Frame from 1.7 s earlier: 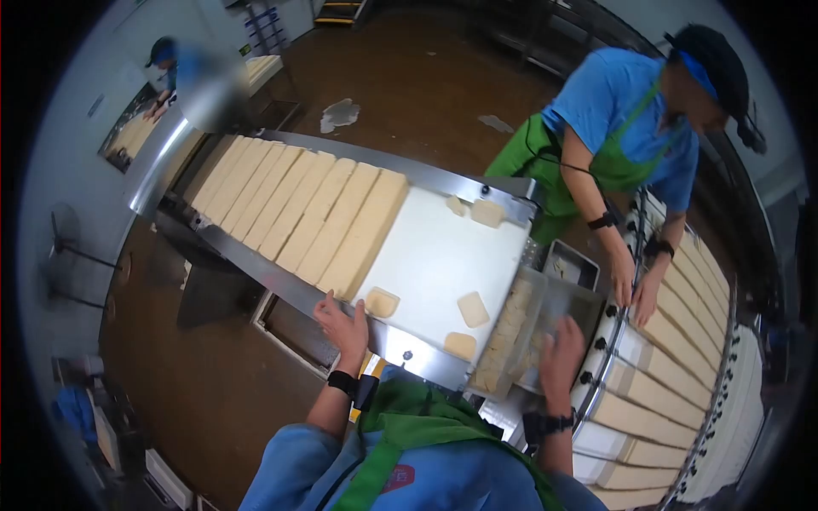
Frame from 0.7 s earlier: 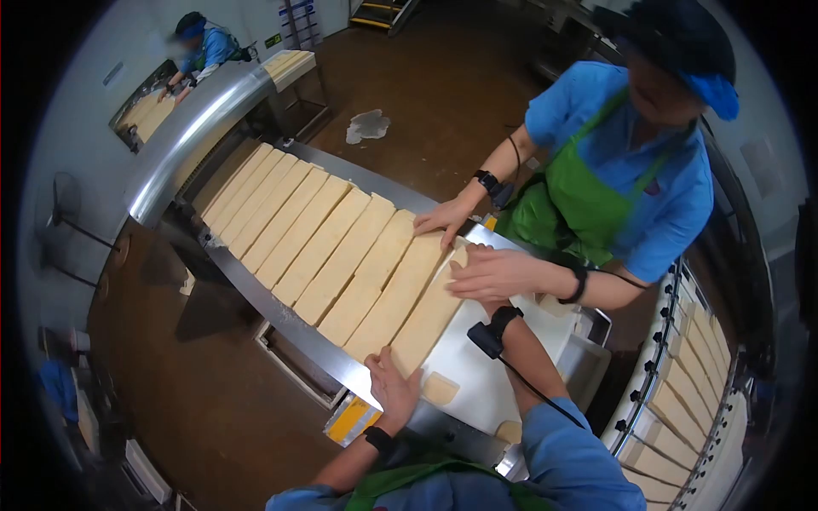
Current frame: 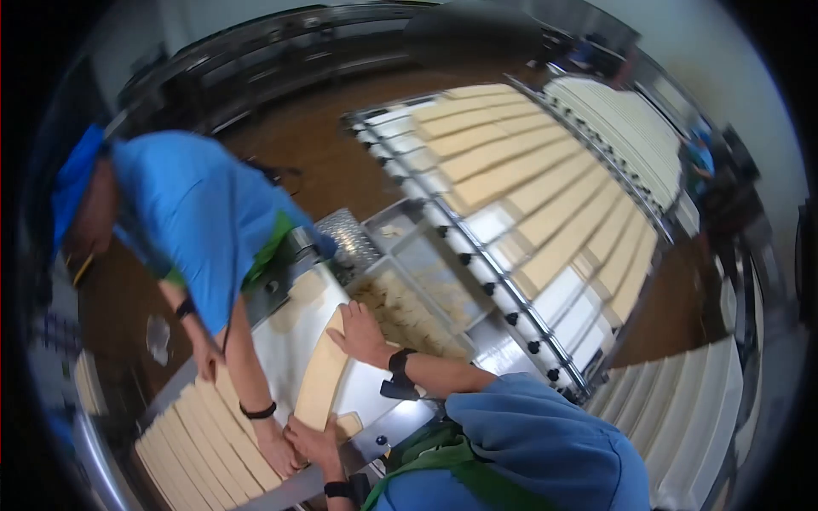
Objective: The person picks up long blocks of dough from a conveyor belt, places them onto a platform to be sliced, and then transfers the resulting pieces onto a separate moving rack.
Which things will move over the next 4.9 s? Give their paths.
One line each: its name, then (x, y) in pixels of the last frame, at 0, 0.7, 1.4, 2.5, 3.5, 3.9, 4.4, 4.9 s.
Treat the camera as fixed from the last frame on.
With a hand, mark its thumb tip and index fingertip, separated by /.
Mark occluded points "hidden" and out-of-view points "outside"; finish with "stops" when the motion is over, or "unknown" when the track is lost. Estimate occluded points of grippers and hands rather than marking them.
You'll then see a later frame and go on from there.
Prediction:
long dough block: (323, 370) (568, 298) (581, 286) (606, 269) (602, 268) (600, 269) (589, 272) (583, 272)
left hand: (334, 423)/(297, 413) (549, 345)/(539, 308) (553, 316)/(543, 286) (417, 352)/(412, 336) (413, 379)/(411, 369) (416, 379)/(413, 370) (403, 389)/(402, 380) (329, 453)/(307, 469)
right hand: (330, 333)/(344, 310) (581, 263)/(586, 261) (577, 266)/(592, 255) (547, 324)/(547, 314) (552, 322)/(544, 313) (548, 321)/(541, 312) (544, 316)/(539, 290) (471, 323)/(465, 295)

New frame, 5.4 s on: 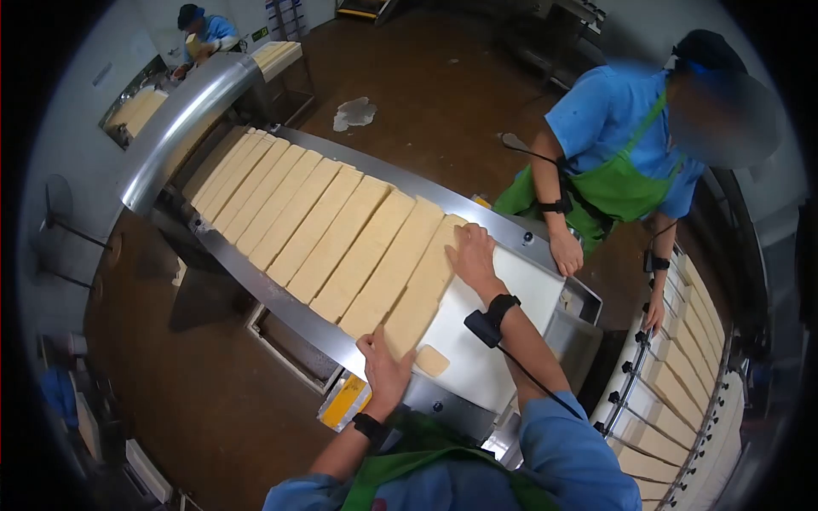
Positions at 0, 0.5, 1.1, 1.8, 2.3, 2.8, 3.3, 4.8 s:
long dough block: (426, 286) (427, 292) (483, 319) (593, 441) (579, 506) (599, 510) (603, 510) hidden
long dough block: (362, 255) (362, 255) (362, 255) (362, 255) (362, 255) (362, 255) (362, 255) (442, 298)
small dough offcut: hidden hidden hidden hidden hidden (573, 500) (586, 441) hidden
left hand: (411, 353)/(378, 326) (419, 355)/(386, 326) (448, 358)/(434, 315) (552, 431)/(579, 410) outside/(586, 502) (568, 504)/(590, 489) (572, 445)/(598, 430) (418, 349)/(393, 315)
right hand: (447, 250)/(457, 228) (440, 242)/(455, 226) (526, 297)/(549, 293) (621, 456)/(632, 463) (608, 503)/(607, 505) (577, 507)/(599, 504) (572, 502)/(595, 498) (469, 261)/(484, 247)

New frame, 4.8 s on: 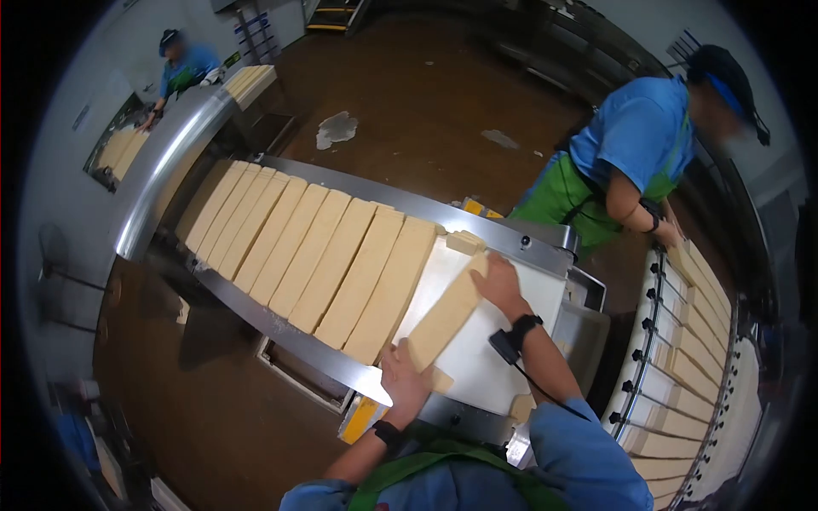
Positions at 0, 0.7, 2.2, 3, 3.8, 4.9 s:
long dough block: (447, 313) (523, 359) (600, 510) (618, 504) hidden outside
long dough block: (392, 289) (392, 289) (392, 289) (392, 289) (438, 309) (514, 341)
left hand: (430, 368)/(403, 339) (483, 389)/(491, 360) outside/(596, 507) (536, 405)/(542, 387) (433, 379)/(401, 354) (477, 381)/(468, 347)
right hand: (470, 274)/(483, 259) (578, 362)/(597, 358) outside (593, 503)/(620, 493) (457, 264)/(465, 243) (562, 332)/(580, 322)

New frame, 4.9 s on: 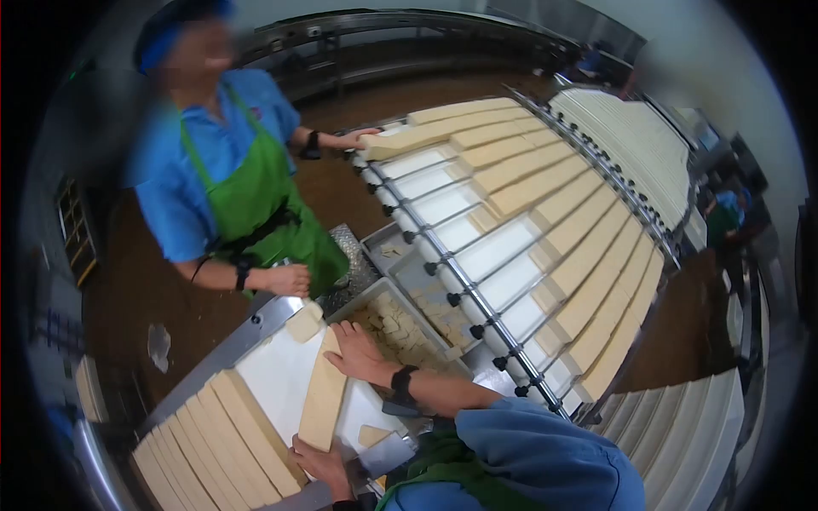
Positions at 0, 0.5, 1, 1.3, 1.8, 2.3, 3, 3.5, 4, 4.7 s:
long dough block: (323, 390) (480, 257) (505, 243) (499, 241) (519, 235) stops
long dough block: (256, 432) (256, 432) (256, 432) (256, 432) (256, 432) (278, 420) (314, 395) (407, 330) (515, 277) (541, 264)
left hand: (335, 442)/(295, 436) (442, 303)/(430, 267) (471, 261)/(449, 238) (463, 267)/(449, 246) (310, 425)/(289, 422) (314, 464)/(285, 474) (333, 445)/(288, 443) (381, 387)/(354, 368) (486, 312)/(483, 277) (503, 289)/(488, 261)
right hand: (328, 355)/(335, 327) (509, 226)/(521, 216) (510, 239)/(524, 222) (469, 271)/(473, 241) (372, 308)/(362, 285) (238, 385)/(226, 369) (300, 343)/(307, 321) (436, 286)/(452, 266) (532, 244)/(544, 248) (518, 269)/(533, 252)

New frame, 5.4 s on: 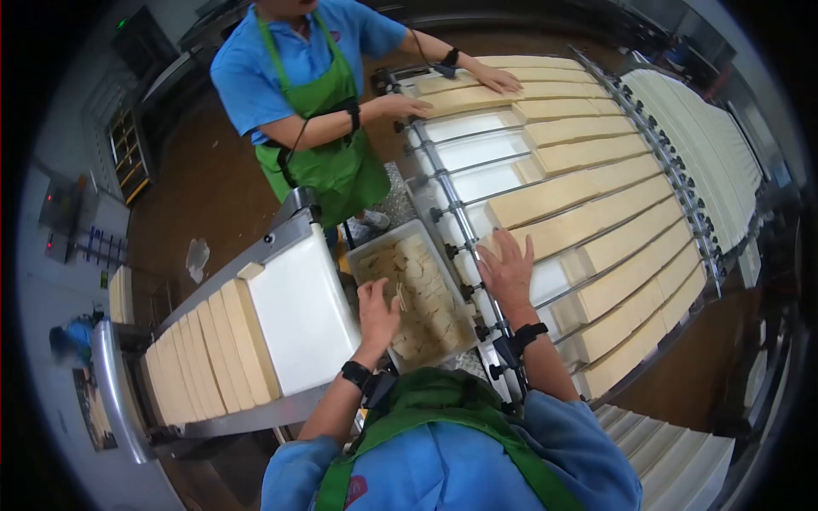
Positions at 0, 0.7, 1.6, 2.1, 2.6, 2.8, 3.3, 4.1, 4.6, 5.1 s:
long dough block: (231, 347) (231, 347) (231, 347) (246, 344) (254, 343) (257, 340) (295, 324) (523, 293) (530, 288) (563, 274)
left hand: (395, 298)/(385, 279) (341, 364)/(336, 354) (306, 383)/(303, 374) (268, 393)/(245, 396) (267, 389)/(242, 392) (268, 385)/(243, 388) (293, 372)/(259, 360) (487, 341)/(477, 293) (504, 318)/(499, 281) (505, 297)/(518, 272)
right hand: (484, 262)/(479, 248) (484, 261)/(475, 249) (474, 267)/(482, 231) (242, 318)/(233, 304) (227, 308)/(222, 292) (229, 307)/(228, 290) (285, 283)/(299, 268) (581, 256)/(589, 256) (566, 253)/(583, 254) (511, 303)/(532, 277)

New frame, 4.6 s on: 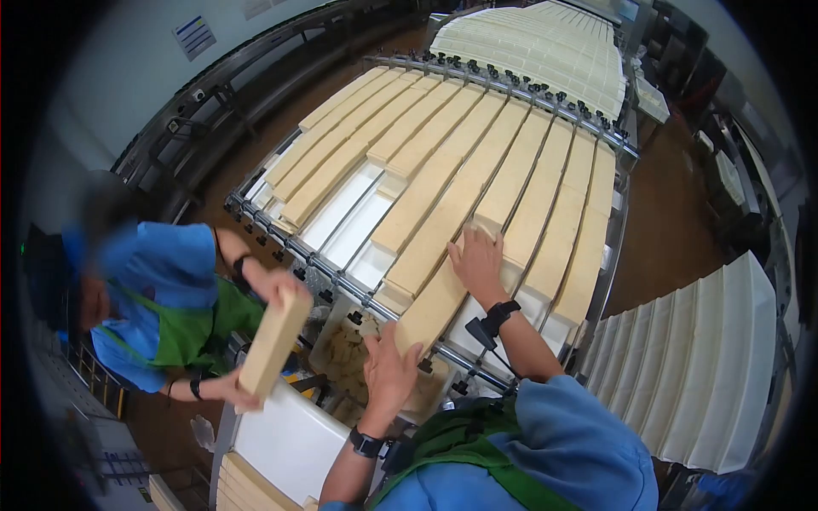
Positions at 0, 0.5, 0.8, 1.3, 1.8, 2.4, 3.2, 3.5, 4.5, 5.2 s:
long dough block: (438, 300) (458, 269) (453, 271) (446, 282) (444, 286) (441, 290) (476, 274) (444, 284) hidden hidden
left hand: (418, 349)/(392, 323) (407, 332)/(403, 304) (397, 347)/(400, 309) (356, 408)/(339, 395) (346, 451)/(340, 440) (375, 457)/(385, 463) (379, 451)/(388, 456) (376, 456)/(387, 461) outside outside
right hand: (448, 249)/(466, 236) (419, 331)/(423, 297) (419, 339)/(411, 307) (422, 340)/(409, 336) (414, 341)/(407, 335) (416, 338)/(407, 332) (431, 326)/(421, 322) (419, 333)/(408, 329) (279, 463)/(256, 463) (237, 473)/(225, 462)

